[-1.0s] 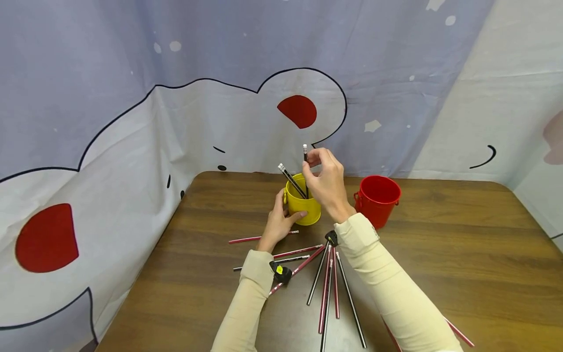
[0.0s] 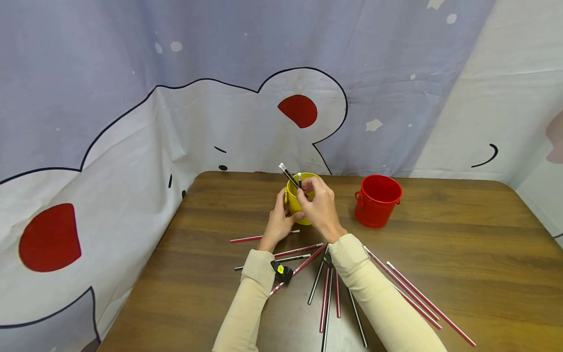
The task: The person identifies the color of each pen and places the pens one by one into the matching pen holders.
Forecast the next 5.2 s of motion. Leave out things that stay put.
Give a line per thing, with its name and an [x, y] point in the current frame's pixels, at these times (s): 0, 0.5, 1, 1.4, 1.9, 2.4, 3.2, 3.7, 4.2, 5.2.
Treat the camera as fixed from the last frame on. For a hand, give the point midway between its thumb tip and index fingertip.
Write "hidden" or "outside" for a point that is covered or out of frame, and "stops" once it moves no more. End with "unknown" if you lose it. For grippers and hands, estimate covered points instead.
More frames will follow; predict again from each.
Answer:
black pencil with white eraser: [354, 305] [354, 305] [354, 305] [354, 305] [354, 305] [354, 305] [352, 300] [351, 299] [349, 295] [346, 262]
right hand: [301, 188] [311, 197] [325, 208] [336, 230] [341, 247] [341, 258] [340, 262] [338, 261] [339, 258] [345, 228]

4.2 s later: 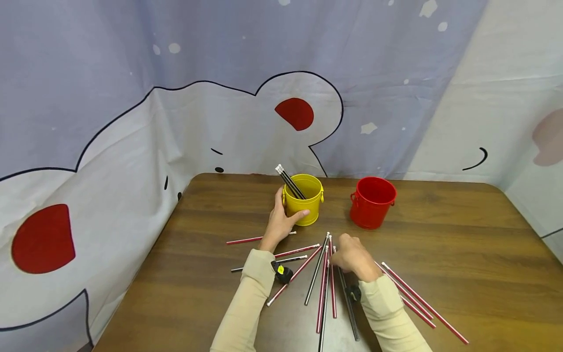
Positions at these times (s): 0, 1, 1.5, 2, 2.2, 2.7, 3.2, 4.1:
black pencil with white eraser: [346, 294] [342, 261] [340, 239] [336, 232] [335, 232] [332, 227] [323, 207] [315, 171]
right hand: [335, 258] [341, 228] [339, 215] [338, 212] [336, 211] [333, 206] [324, 187] [316, 150]

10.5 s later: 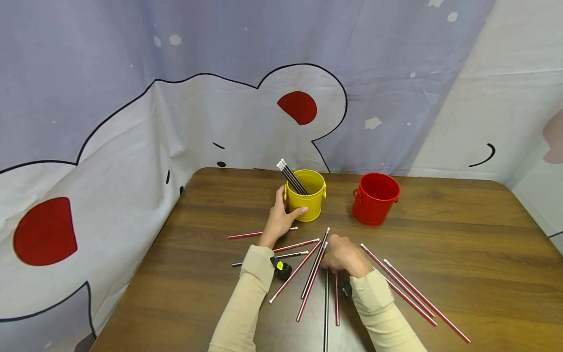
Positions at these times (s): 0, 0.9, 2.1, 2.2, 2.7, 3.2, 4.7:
black pencil with white eraser: [326, 303] [332, 297] [331, 262] [332, 262] [332, 251] [330, 237] [325, 226]
right hand: [327, 263] [325, 257] [331, 230] [331, 230] [329, 224] [328, 211] [325, 202]

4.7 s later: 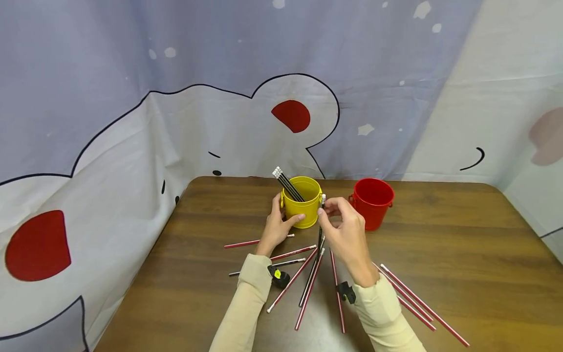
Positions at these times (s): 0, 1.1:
black pencil with white eraser: [320, 232] [317, 188]
right hand: [320, 208] [316, 167]

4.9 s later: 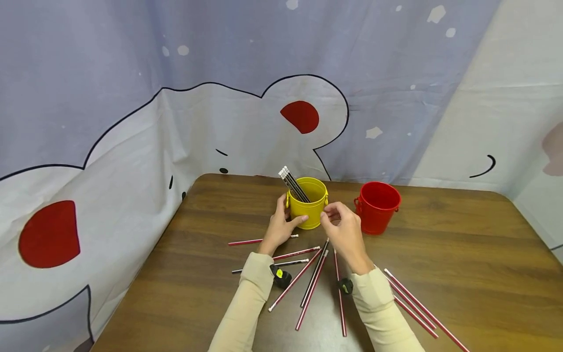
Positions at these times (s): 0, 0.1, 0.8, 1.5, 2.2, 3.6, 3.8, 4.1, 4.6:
black pencil with white eraser: [315, 273] [315, 273] [315, 273] [315, 271] [316, 272] [322, 235] [322, 233] [323, 231] [322, 229]
right hand: [322, 212] [325, 216] [325, 245] [326, 246] [326, 246] [323, 217] stops

